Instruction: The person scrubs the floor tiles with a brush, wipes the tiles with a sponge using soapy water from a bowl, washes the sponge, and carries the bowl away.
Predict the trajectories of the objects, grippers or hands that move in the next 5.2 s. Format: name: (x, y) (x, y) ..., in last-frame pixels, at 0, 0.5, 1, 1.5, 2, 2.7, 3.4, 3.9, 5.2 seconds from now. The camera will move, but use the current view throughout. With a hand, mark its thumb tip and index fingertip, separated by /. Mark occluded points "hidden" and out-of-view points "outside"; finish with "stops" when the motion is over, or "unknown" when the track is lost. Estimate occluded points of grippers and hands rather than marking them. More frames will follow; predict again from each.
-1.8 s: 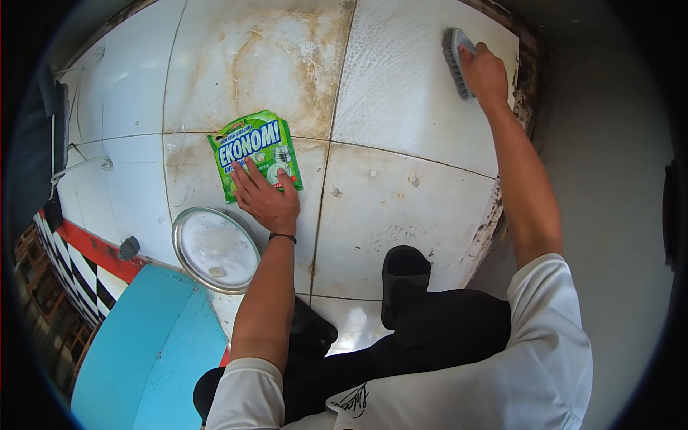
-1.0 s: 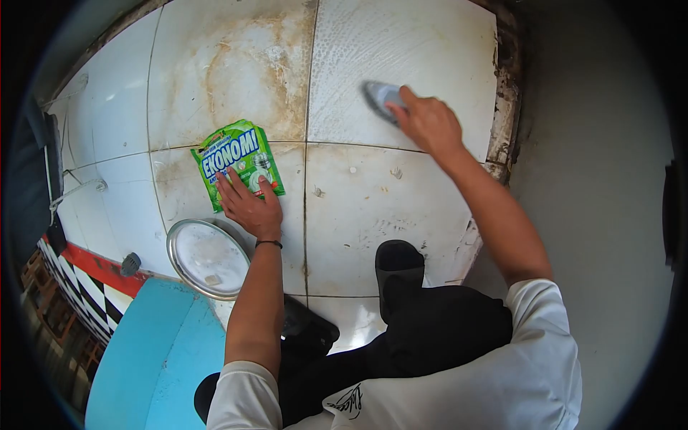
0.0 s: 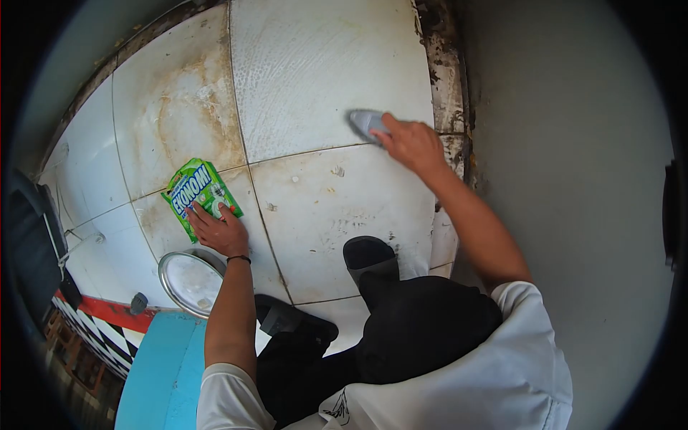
grey scrub brush: (369, 126) (399, 133) (338, 76) (274, 68) (262, 46) (355, 46) (408, 18) (304, 53) (259, 25)
right hand: (375, 135)/(388, 126) (401, 141)/(415, 132) (343, 81)/(361, 76) (280, 75)/(295, 68) (268, 48)/(284, 40) (356, 38)/(373, 40) (406, 3)/(425, 6) (304, 52)/(321, 46) (251, 19)/(269, 9)

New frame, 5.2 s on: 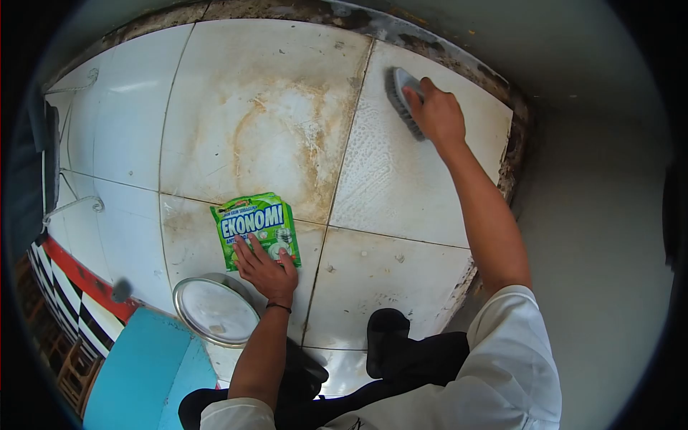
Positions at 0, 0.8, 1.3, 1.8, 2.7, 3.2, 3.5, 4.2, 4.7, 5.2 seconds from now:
grey scrub brush: (405, 99) (408, 70) (395, 77) (432, 105) (489, 109) (494, 113) (437, 76) (424, 59) (509, 130) (388, 63)
right hand: (406, 90)/(420, 87) (407, 58)/(422, 55) (394, 69)/(410, 66) (436, 94)/(451, 96) (493, 95)/(504, 100) (501, 102)/(509, 111) (439, 67)/(447, 76) (424, 51)/(430, 61) (513, 111)/(520, 126) (389, 57)/(402, 63)

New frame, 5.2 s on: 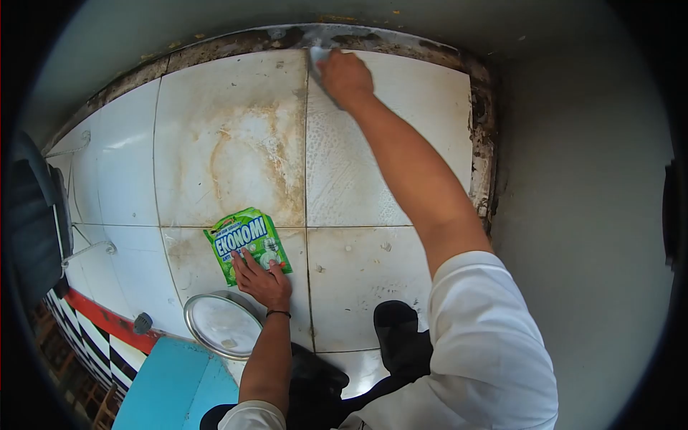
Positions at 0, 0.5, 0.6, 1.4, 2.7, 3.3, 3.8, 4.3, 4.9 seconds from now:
grey scrub brush: (321, 67) (352, 68) (308, 74) (296, 143) (349, 104) (342, 126) (335, 206) (370, 226) (406, 218)
green Ekonomi soap packet: (246, 245) (246, 245) (246, 245) (246, 246) (223, 240) (217, 238) stops
right hand: (319, 61)/(335, 63) (357, 69)/(366, 71) (322, 74)/(330, 75) (309, 145)/(320, 142) (347, 96)/(357, 85) (345, 124)/(357, 117) (345, 212)/(355, 204) (365, 245)/(381, 231) (408, 227)/(425, 225)

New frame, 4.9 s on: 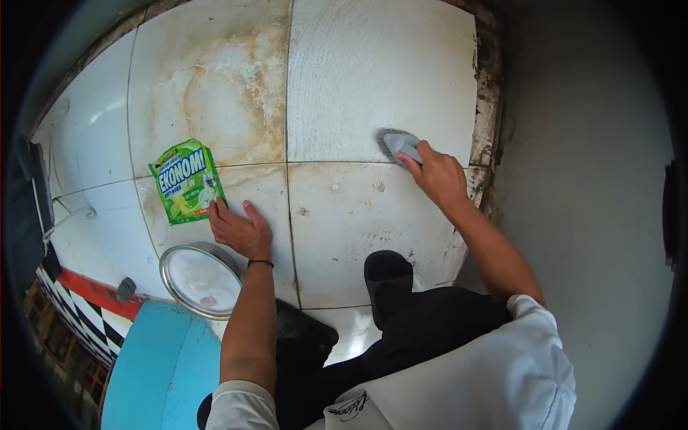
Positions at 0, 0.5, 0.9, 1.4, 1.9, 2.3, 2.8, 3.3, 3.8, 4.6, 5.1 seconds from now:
grey scrub brush: (400, 147) (437, 95) (468, 60) (468, 131) (465, 91) (457, 27) (461, 14) (434, 94) (287, 24) (379, 72) (295, 79)
right hand: (402, 158)/(424, 157) (441, 93)/(453, 94) (476, 50)/(484, 56) (472, 125)/(482, 131) (471, 86)/(481, 93) (463, 16)/(475, 21) outside/(478, 2) (439, 88)/(453, 95) (300, 30)/(311, 27) (382, 71)/(399, 67) (303, 84)/(320, 75)

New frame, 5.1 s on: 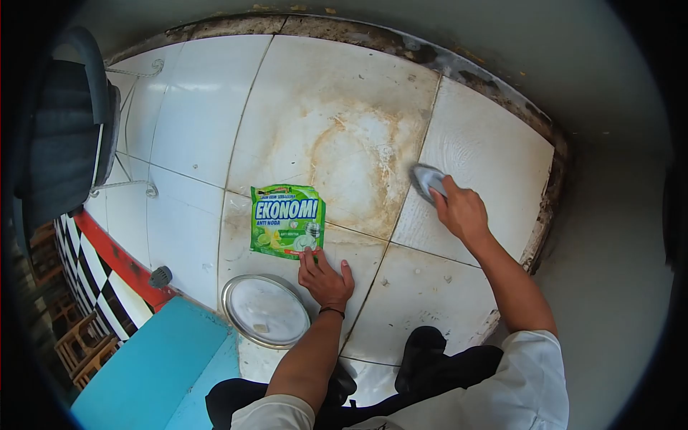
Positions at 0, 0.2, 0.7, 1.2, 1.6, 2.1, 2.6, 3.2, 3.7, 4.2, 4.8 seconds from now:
grey scrub brush: (428, 183) (489, 155) (465, 158) (489, 136) (457, 145) (450, 184) (451, 142) (458, 228) (428, 222) (465, 141) (490, 142)
right hand: (435, 192)/(447, 187) (492, 150)/(503, 155) (470, 157)/(481, 157) (493, 129)/(502, 131) (464, 145)/(473, 142) (456, 189)/(467, 182) (458, 147)/(466, 142) (463, 239)/(472, 236) (430, 236)/(440, 231) (472, 149)/(478, 147) (496, 139)/(501, 138)

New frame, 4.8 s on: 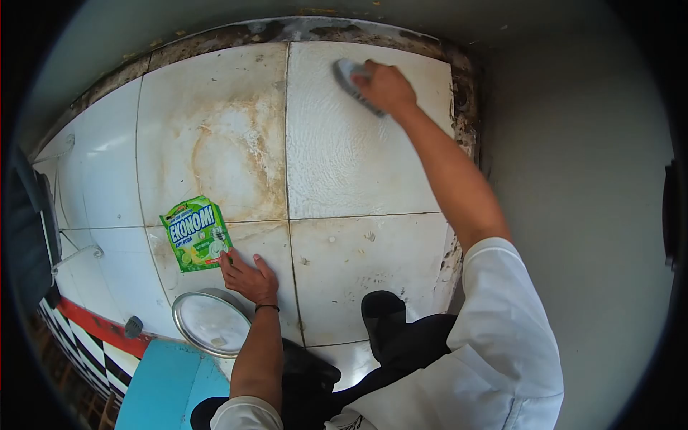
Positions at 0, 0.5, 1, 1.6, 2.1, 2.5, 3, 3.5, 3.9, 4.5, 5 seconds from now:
grey scrub brush: (355, 83) (429, 73) (425, 108) (372, 117) (461, 153) (370, 184) (346, 235) (362, 246) (365, 241) (396, 244) (396, 244)
round metal bowl: (213, 321) (213, 321) (213, 321) (213, 321) (213, 321) (213, 321) (214, 322) (215, 310) (224, 310) (279, 274) (287, 283)
soapy sponge: hidden hidden hidden hidden hidden hidden (219, 279) (219, 279) (219, 279) (269, 238) (270, 253)
left hand: (255, 257)/(229, 249) (256, 257)/(230, 249) (255, 255)/(230, 248) (254, 254)/(231, 249) (258, 255)/(228, 250) (224, 298)/(207, 282) (201, 347)/(189, 348) (217, 343)/(211, 333) (224, 345)/(218, 334) (262, 316)/(257, 302) (267, 321)/(264, 309)
right hand: (358, 77)/(368, 75) (432, 59)/(438, 65) (429, 99)/(438, 102) (375, 110)/(387, 110) (461, 142)/(471, 140) (367, 173)/(383, 179) (353, 208)/(351, 240) (364, 232)/(375, 241) (367, 233)/(378, 219) (281, 289)/(251, 286) (274, 324)/(250, 294)

